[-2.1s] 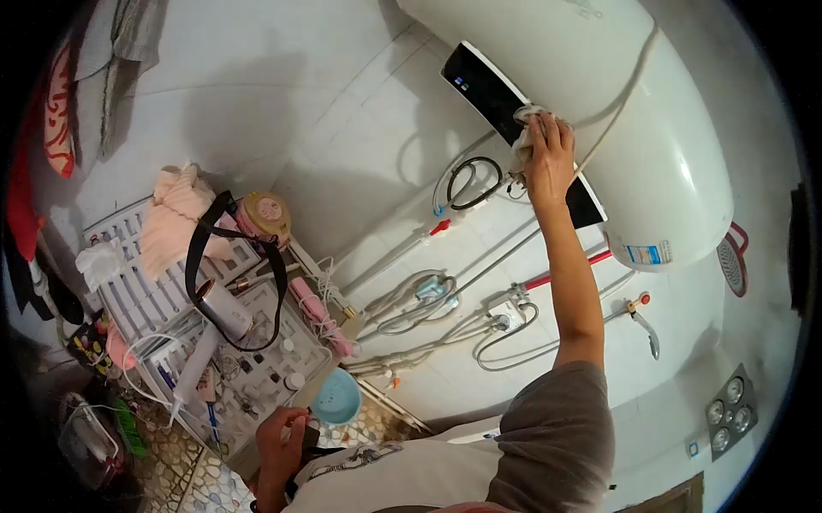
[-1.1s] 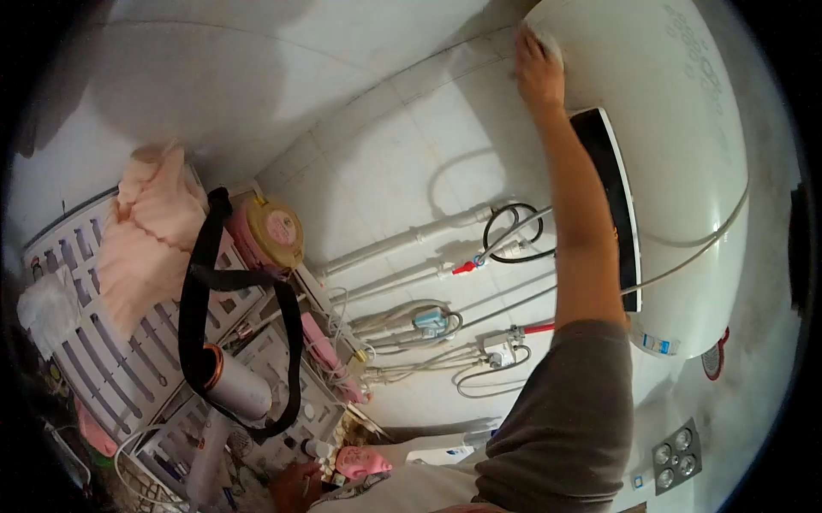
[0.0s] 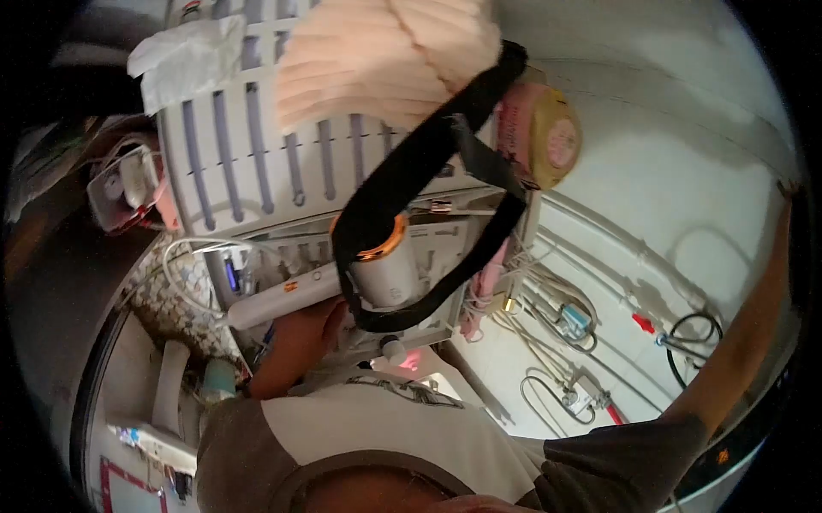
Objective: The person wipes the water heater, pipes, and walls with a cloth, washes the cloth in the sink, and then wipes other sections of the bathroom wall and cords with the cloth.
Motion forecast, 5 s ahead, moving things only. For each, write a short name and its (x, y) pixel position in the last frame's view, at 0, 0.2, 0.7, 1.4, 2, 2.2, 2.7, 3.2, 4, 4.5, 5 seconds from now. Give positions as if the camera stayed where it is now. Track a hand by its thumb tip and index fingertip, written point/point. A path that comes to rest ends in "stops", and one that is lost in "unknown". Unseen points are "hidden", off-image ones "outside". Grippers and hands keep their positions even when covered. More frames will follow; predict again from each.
grey-beige cleaning cloth: (785, 192) (738, 183) (750, 213) hidden hidden hidden hidden hidden hidden hidden (705, 259)
left hand: (338, 315)/(338, 300) (340, 303)/(341, 287) (324, 257)/(326, 244) (253, 232)/(249, 205) (214, 285)/(214, 270) (215, 297)/(214, 289) (257, 284)/(257, 279) (289, 280)/(290, 277) (258, 309)/(260, 284) (240, 274)/(242, 265) (266, 362)/(264, 353)

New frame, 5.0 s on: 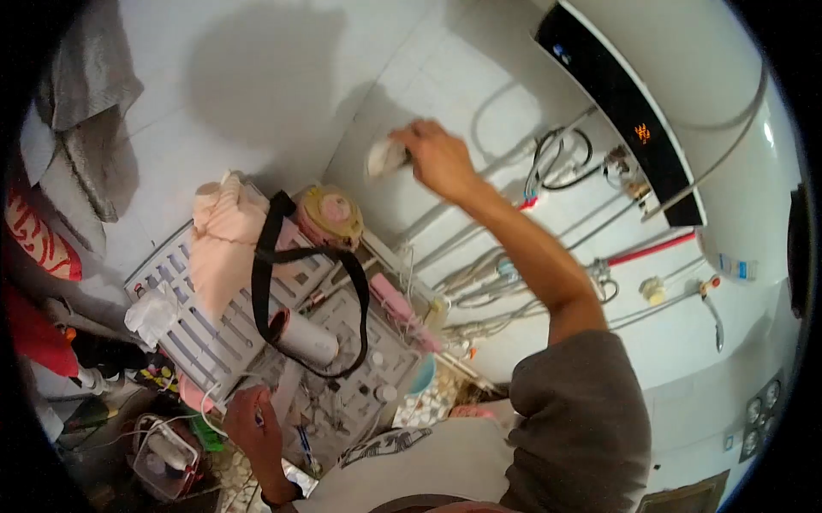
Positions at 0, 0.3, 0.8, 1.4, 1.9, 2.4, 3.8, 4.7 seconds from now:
grey-beige cleaning cloth: (388, 156) (468, 318) (524, 361) (504, 363) (471, 367) (463, 375) (511, 412) (558, 257)
left hand: (262, 393)/(261, 392) (329, 412)/(329, 410) (447, 420)/(448, 416) (422, 429)/(420, 429) (383, 438)/(381, 435) (444, 466)/(440, 467) outside (513, 472)/(511, 472)
right hand: (415, 153)/(398, 138) (487, 309)/(477, 305) (539, 350)/(526, 346) (515, 348)/(500, 348) (477, 353)/(463, 355) (471, 369)/(460, 354) (511, 417)/(509, 396) (551, 265)/(555, 258)

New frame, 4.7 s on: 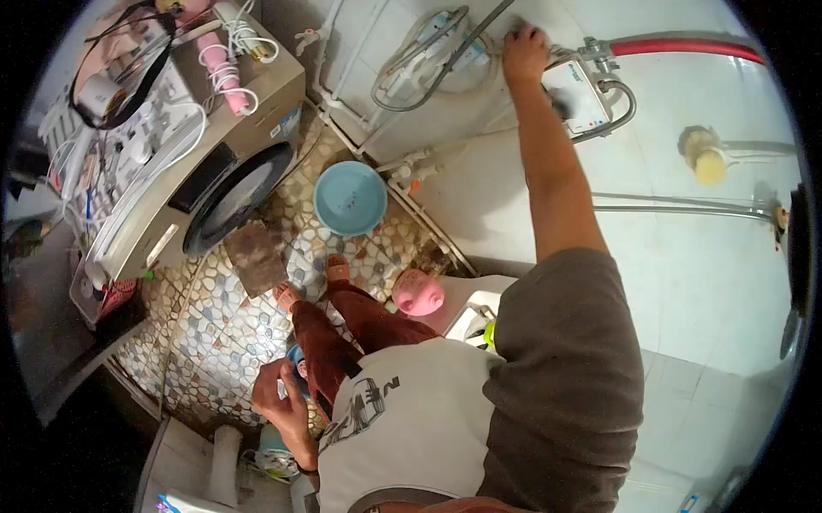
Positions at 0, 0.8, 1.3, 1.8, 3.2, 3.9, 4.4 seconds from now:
grey-beige cleaning cloth: (521, 31) (529, 88) (521, 150) (540, 112) (526, 109) (544, 116) (529, 118)
left hand: (279, 365)/(284, 365) (337, 255)/(337, 250) (495, 172)/(511, 142) (528, 122)/(528, 101) (443, 189)/(438, 178) (448, 213)/(446, 201) (447, 220)/(449, 211)
right hand: (509, 41)/(518, 34) (498, 82)/(505, 79) (526, 154)/(526, 151) (540, 110)/(529, 106) (512, 104)/(514, 103) (543, 106)/(536, 106) (526, 119)/(525, 118)

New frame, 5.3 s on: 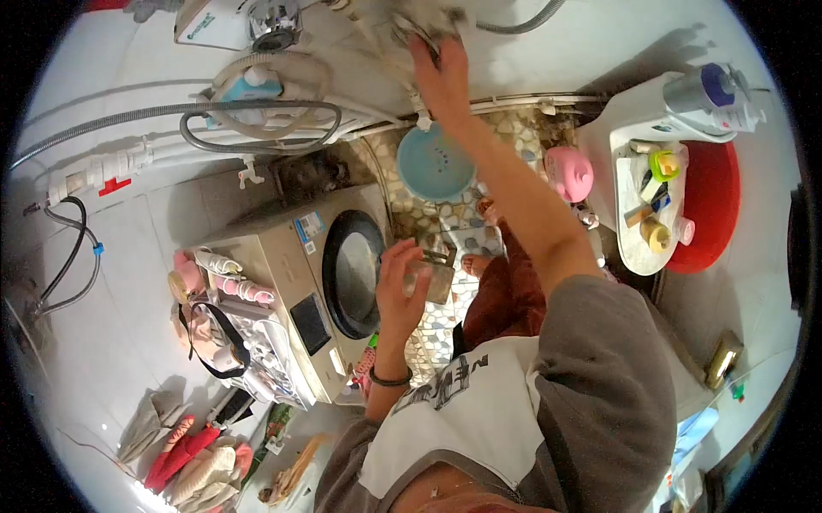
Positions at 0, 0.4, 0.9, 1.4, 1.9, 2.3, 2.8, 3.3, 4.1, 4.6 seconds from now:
grey-beige cleaning cloth: (424, 22) (392, 33) (430, 78) (374, 247) (331, 339) (315, 340) (66, 245) (174, 131) (198, 97) (174, 116)
left hand: (427, 267)/(421, 251) (436, 261)/(430, 243) (439, 301)/(428, 282) (369, 312)/(355, 269) (333, 385)/(321, 347) (323, 419)/(314, 383) (294, 407)/(290, 394) (246, 366)/(239, 353) stops
right hand: (409, 43)/(420, 37) (382, 44)/(394, 58) (440, 57)/(428, 56) (410, 226)/(397, 208) (358, 347)/(359, 324) (337, 361)/(313, 327) (56, 239)/(52, 254) (188, 133)/(183, 131) (204, 91)/(204, 84) (184, 112)/(186, 111)

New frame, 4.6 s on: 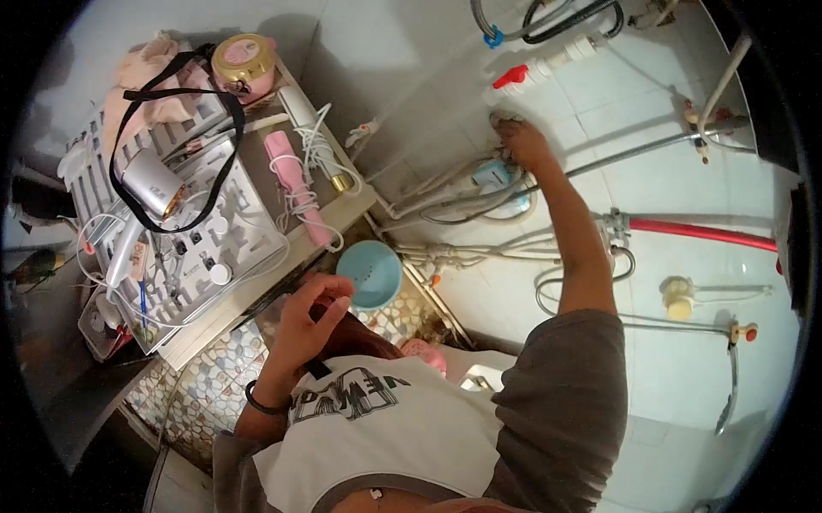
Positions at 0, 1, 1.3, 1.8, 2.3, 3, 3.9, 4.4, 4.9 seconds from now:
grey-beige cleaning cloth: (503, 123) (475, 49) (450, 102) (508, 32) (372, 72) (395, 13) outside outside outside
left hand: (344, 300)/(348, 288) (308, 253)/(315, 251) (299, 252)/(303, 244) (325, 255)/(331, 242) (302, 247)/(304, 236) (348, 183)/(352, 174) (304, 184)/(309, 174) (254, 190)/(276, 195) (288, 168)/(299, 174)
right hand: (510, 142)/(503, 135) (477, 58)/(484, 56) (427, 109)/(429, 91) (504, 46)/(513, 39) (394, 76)/(395, 57) (409, 26)/(400, 7) outside outside outside

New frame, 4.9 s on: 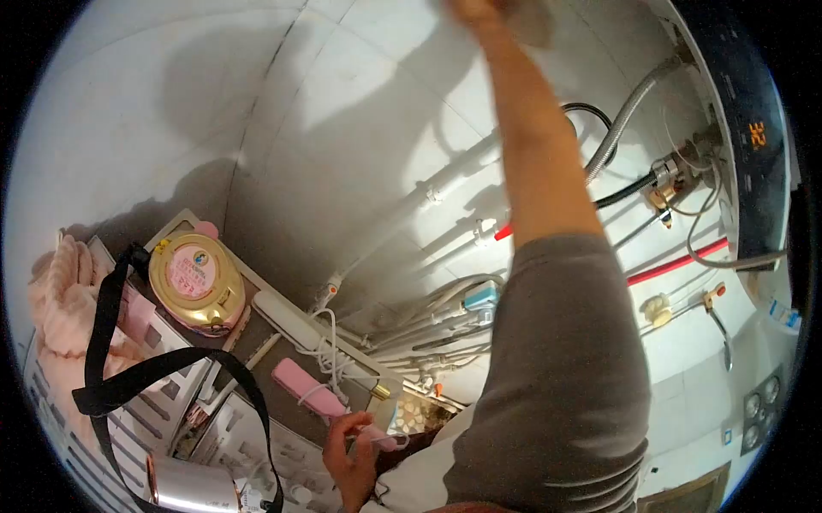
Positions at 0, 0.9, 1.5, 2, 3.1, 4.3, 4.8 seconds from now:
grey-beige cleaning cloth: (524, 18) outside outside outside outside outside outside
left hand: (365, 429)/(362, 417) (377, 417)/(372, 404) (379, 471)/(373, 462) unknown
right hand: outside outside outside outside outside (278, 1)/(283, 0) outside

